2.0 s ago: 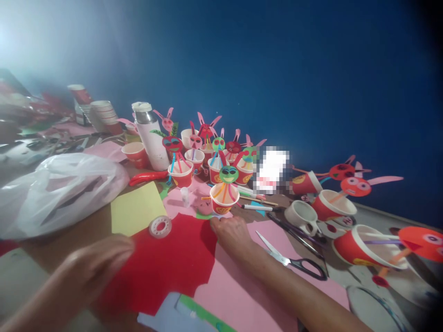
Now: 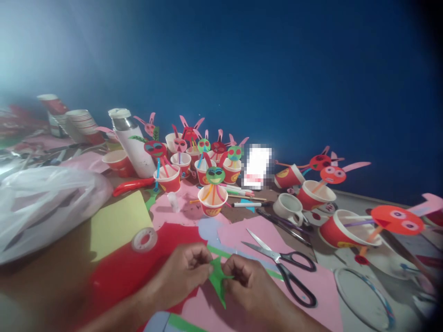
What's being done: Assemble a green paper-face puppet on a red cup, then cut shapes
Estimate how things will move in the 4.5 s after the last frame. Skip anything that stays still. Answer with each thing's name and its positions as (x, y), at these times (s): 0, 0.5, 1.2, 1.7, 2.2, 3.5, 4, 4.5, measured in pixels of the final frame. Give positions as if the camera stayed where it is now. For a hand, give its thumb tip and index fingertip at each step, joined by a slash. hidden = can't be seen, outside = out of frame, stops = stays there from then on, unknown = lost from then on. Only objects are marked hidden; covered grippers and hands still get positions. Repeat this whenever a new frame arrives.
green paper scrap: (218, 279) (212, 264) (219, 263) (219, 270) (219, 270) (217, 282) (208, 286) (247, 228)
pink paper sheet: (215, 311) (215, 311) (215, 311) (215, 311) (215, 311) hidden hidden (202, 318)
left hand: (213, 267)/(210, 268) (205, 259)/(203, 262) (201, 252)/(201, 257) (208, 272)/(212, 274) (224, 237)/(223, 210) unknown
right hand: (232, 283)/(233, 285) (235, 262)/(231, 267) (234, 253)/(229, 258) (252, 227)/(244, 220) (256, 218)/(255, 220) (229, 274)/(231, 261) (224, 295)/(220, 297) (253, 224)/(255, 224)

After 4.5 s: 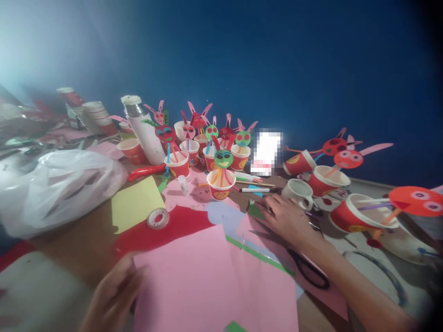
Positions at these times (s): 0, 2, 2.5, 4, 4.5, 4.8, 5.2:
pink paper sheet: (211, 286) (225, 251) (225, 250) (223, 255) stops
black-handled scissors: (294, 251) (294, 251) (294, 251) (280, 225) (258, 227) (258, 227) (262, 232)
white glue stick: (184, 184) (184, 184) (184, 184) (175, 182) (185, 258) (187, 260) (183, 261)
left hand: (153, 269)/(143, 280) (139, 272)/(145, 268) outside/(222, 276) (184, 184)/(181, 188) (186, 266)/(194, 255) (187, 266)/(195, 256) (185, 268)/(192, 264)
right hand: (260, 206)/(262, 207) (252, 236)/(254, 241) (257, 223)/(249, 213) (280, 222)/(270, 217) (255, 231)/(249, 223) (242, 243)/(233, 234) (229, 265)/(219, 249)

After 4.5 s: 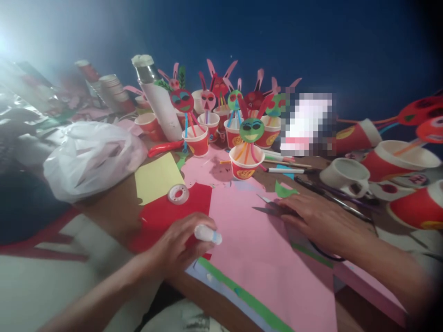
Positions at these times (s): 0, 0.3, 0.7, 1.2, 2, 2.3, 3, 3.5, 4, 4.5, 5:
white glue stick: (207, 234) (208, 236) (205, 237) (206, 238) (207, 241) (209, 243) (206, 246) stops
black and clear pen: hidden hidden hidden hidden hidden hidden hidden (333, 193) (333, 193) (304, 178) (294, 180)
left hand: (208, 242)/(216, 233) (209, 242)/(216, 234) (207, 244)/(214, 241) (207, 250)/(212, 245) (211, 258)/(214, 251) (213, 259)/(214, 252) (210, 262)/(215, 249) (209, 253)/(213, 246) (206, 253)/(213, 244) unknown
right hand: (284, 214)/(275, 206) (268, 225)/(257, 215) (251, 246)/(241, 229) (252, 246)/(241, 229) (253, 246)/(242, 230) (253, 246)/(242, 231) (261, 239)/(249, 217) (310, 163)/(304, 167) (314, 161)/(308, 166) (310, 184)/(319, 185) (303, 187)/(296, 185)

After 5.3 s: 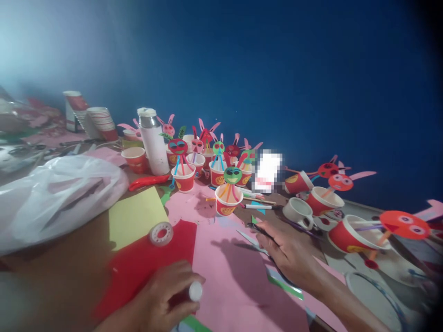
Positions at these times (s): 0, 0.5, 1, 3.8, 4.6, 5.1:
white glue stick: (195, 291) (197, 292) (199, 292) hidden (205, 302) (205, 294)
black and clear pen: (256, 228) (237, 228) (284, 246) (232, 246) (251, 308) outside
right hand: (260, 235)/(251, 231) (248, 232)/(244, 216) (262, 240)/(255, 228) (200, 249)/(204, 266) (216, 297)/(218, 305) (216, 318)/(216, 324)

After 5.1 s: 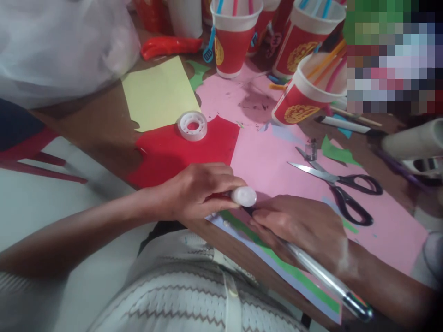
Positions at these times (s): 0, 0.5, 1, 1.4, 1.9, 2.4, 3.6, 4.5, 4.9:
white glue stick: (244, 196) (246, 197) (245, 195) (245, 195) (244, 194) (245, 195) (233, 181) (256, 187) (262, 191)
black and clear pen: (311, 265) (283, 286) (245, 278) (272, 281) (314, 218) (272, 142) (307, 136) (337, 180) (333, 180)
left hand: (240, 204)/(243, 198) (241, 209)/(243, 202) (243, 207)/(236, 208) (243, 211)/(240, 208) (241, 207)/(243, 199) (239, 205)/(244, 197) (236, 198)/(237, 195) (260, 206)/(263, 200) (263, 210)/(261, 207)
right hand: (256, 221)/(257, 226) (247, 238)/(239, 234) (233, 228)/(227, 224) (251, 234)/(244, 234) (264, 206)/(260, 209) (244, 162)/(251, 177) (280, 135)/(276, 141) (306, 173)/(296, 167) (300, 171)/(294, 168)

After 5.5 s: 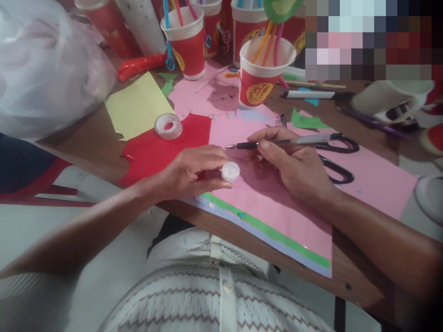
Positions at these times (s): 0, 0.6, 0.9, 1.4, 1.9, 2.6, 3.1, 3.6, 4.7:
black and clear pen: (285, 142) (294, 132) (329, 166) (299, 199) (292, 201) (297, 175) (263, 127) (227, 122) (301, 249)
right hand: (258, 142)/(252, 141) (265, 133)/(263, 133) (267, 168)/(269, 174) (249, 191)/(250, 197) (243, 193)/(244, 197) (252, 179)/(244, 179) (236, 153)/(245, 164) (219, 150)/(229, 160) (283, 232)/(275, 233)

